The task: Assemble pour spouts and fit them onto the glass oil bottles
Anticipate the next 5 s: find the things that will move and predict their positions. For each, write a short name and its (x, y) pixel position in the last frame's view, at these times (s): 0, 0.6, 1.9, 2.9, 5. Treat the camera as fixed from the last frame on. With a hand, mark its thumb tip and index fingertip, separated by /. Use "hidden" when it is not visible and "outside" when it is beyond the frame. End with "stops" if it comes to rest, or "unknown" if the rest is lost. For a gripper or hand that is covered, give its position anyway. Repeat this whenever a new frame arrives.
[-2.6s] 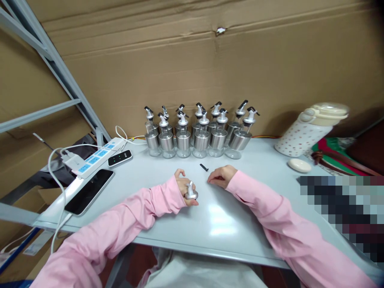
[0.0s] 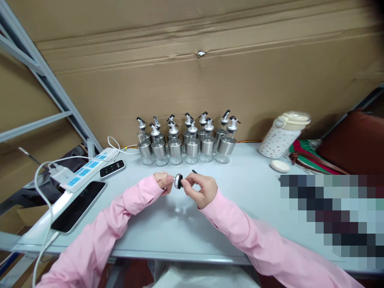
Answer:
silver pour spout: (176, 180) (171, 181) (166, 174) stops
round black stopper: (181, 182) (178, 182) (172, 198) hidden (172, 198)
steel-sleeved glass oil bottle: (160, 151) (160, 151) (160, 151) (194, 208) (160, 153)
silver pour spout: (155, 130) (155, 130) (155, 130) (197, 177) (287, 161)
left hand: (172, 177)/(162, 194) (169, 174)/(155, 188) (169, 178)/(162, 164) (197, 192)/(194, 175) (160, 120)/(164, 133)
right hand: (182, 180)/(184, 190) (179, 185)/(184, 189) (178, 200)/(172, 193) (235, 206)/(216, 178) (295, 166)/(285, 158)

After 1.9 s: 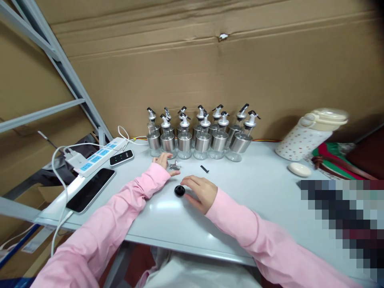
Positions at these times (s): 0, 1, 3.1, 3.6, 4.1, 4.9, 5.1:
steel-sleeved glass oil bottle: (168, 142) (208, 204) (171, 145) (167, 138) (167, 139) (168, 140) (170, 142)
silver pour spout: (166, 122) (211, 172) (329, 163) (280, 160) (179, 166) (166, 160) (163, 160)
left hand: (177, 171)/(171, 157) (213, 188)/(208, 170) (174, 109)/(176, 125) (161, 110)/(164, 119) unknown
right hand: (186, 193)/(180, 186) (260, 209)/(237, 175) (341, 170)/(328, 160) (285, 165)/(279, 152) (179, 168)/(175, 166) (163, 162)/(162, 162) (160, 162)/(160, 161)

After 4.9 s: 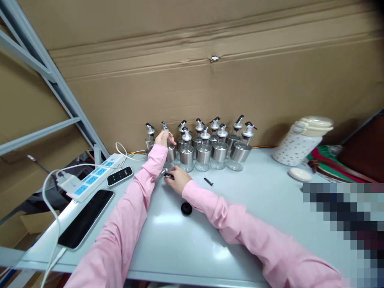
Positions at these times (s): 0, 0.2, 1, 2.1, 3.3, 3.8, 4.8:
silver pour spout: hidden hidden (160, 182) (171, 184) stops
silver pour spout: (169, 175) (165, 176) (219, 171) (201, 186) (190, 209) (195, 221) (178, 192)
black spout lever: hidden hidden hidden hidden hidden (211, 202) (222, 182)
left hand: (169, 129)/(171, 136) (172, 133)/(173, 139) (164, 181)/(163, 177) (192, 210)/(192, 205) (202, 219)/(190, 211) (203, 222)/(196, 216) (185, 204)/(182, 196)
right hand: (165, 178)/(164, 178) (163, 178)/(162, 177) (211, 171)/(211, 174) (196, 186)/(197, 180) (193, 204)/(186, 193) (207, 207)/(201, 208) (228, 180)/(223, 179)

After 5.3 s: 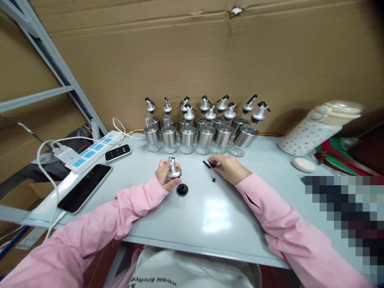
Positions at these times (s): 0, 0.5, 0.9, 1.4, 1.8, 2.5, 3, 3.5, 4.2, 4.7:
silver pour spout: (174, 170) (175, 170) (174, 170) (174, 170) (175, 170) (181, 187) (182, 190) (184, 190) (184, 183) (183, 181)
tiny black spout cap: hidden hidden hidden hidden hidden hidden (188, 178) (191, 179) (223, 166) (217, 178)
left hand: (180, 180)/(179, 173) (181, 181)/(180, 173) (181, 181)/(179, 174) (181, 181)/(179, 174) (181, 182)/(180, 174) (185, 205)/(185, 189) (188, 202)/(186, 191) (187, 197)/(186, 189) (188, 197)/(189, 182) (188, 196)/(189, 183)
right hand: (217, 167)/(208, 164) (211, 169)/(207, 168) (212, 170)/(207, 166) (211, 171)/(207, 167) (211, 170)/(210, 171) (188, 176)/(179, 174) (188, 182)/(184, 180) (191, 184)/(189, 183) (222, 169)/(223, 167) (221, 181)/(216, 179)

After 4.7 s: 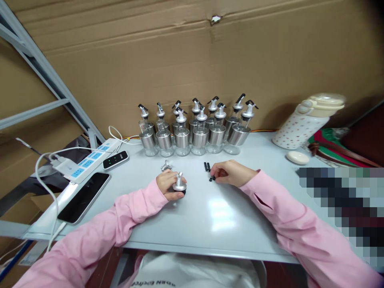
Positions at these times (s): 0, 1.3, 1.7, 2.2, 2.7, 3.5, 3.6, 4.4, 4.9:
silver pour spout: (179, 183) (183, 175) (189, 181) (181, 178) (173, 162) (155, 151) (155, 158) (161, 161) (161, 163)
round black stopper: hidden hidden hidden (186, 179) (181, 161) (198, 142) (190, 169) (190, 194) (190, 194)
left hand: (183, 197)/(185, 184) (183, 192)/(180, 159) (188, 189)/(182, 182) (173, 176)/(169, 186) (167, 155)/(159, 175) (151, 145)/(149, 156) (156, 156)/(154, 159) (161, 163)/(161, 158) (180, 182)/(180, 164)
right hand: (217, 180)/(212, 179) (189, 170)/(190, 182) (191, 167)/(201, 186) (186, 175)/(193, 191) (179, 168)/(181, 166) (201, 150)/(192, 144) (199, 167)/(189, 166) (196, 183)/(185, 176) (173, 121)/(180, 109)

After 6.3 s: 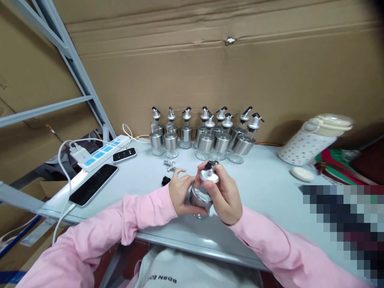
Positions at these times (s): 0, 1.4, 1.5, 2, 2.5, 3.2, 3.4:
steel-sleeved glass oil bottle: (200, 200) (191, 144) stops
silver pour spout with black lever: (209, 173) (235, 147) (234, 148) (221, 158) (205, 178) (210, 200) (211, 203)
left hand: (208, 217)/(203, 182) (193, 150)/(186, 137) (192, 149)/(185, 135) (209, 174)/(201, 157) (206, 194)/(202, 189) (221, 211)/(208, 207) (221, 216)/(209, 210)
right hand: (206, 181)/(199, 172) (241, 145)/(228, 148) (239, 146)/(227, 149) (218, 163)/(216, 162) (210, 180)/(211, 177) (213, 199)/(205, 185) (216, 201)/(207, 187)

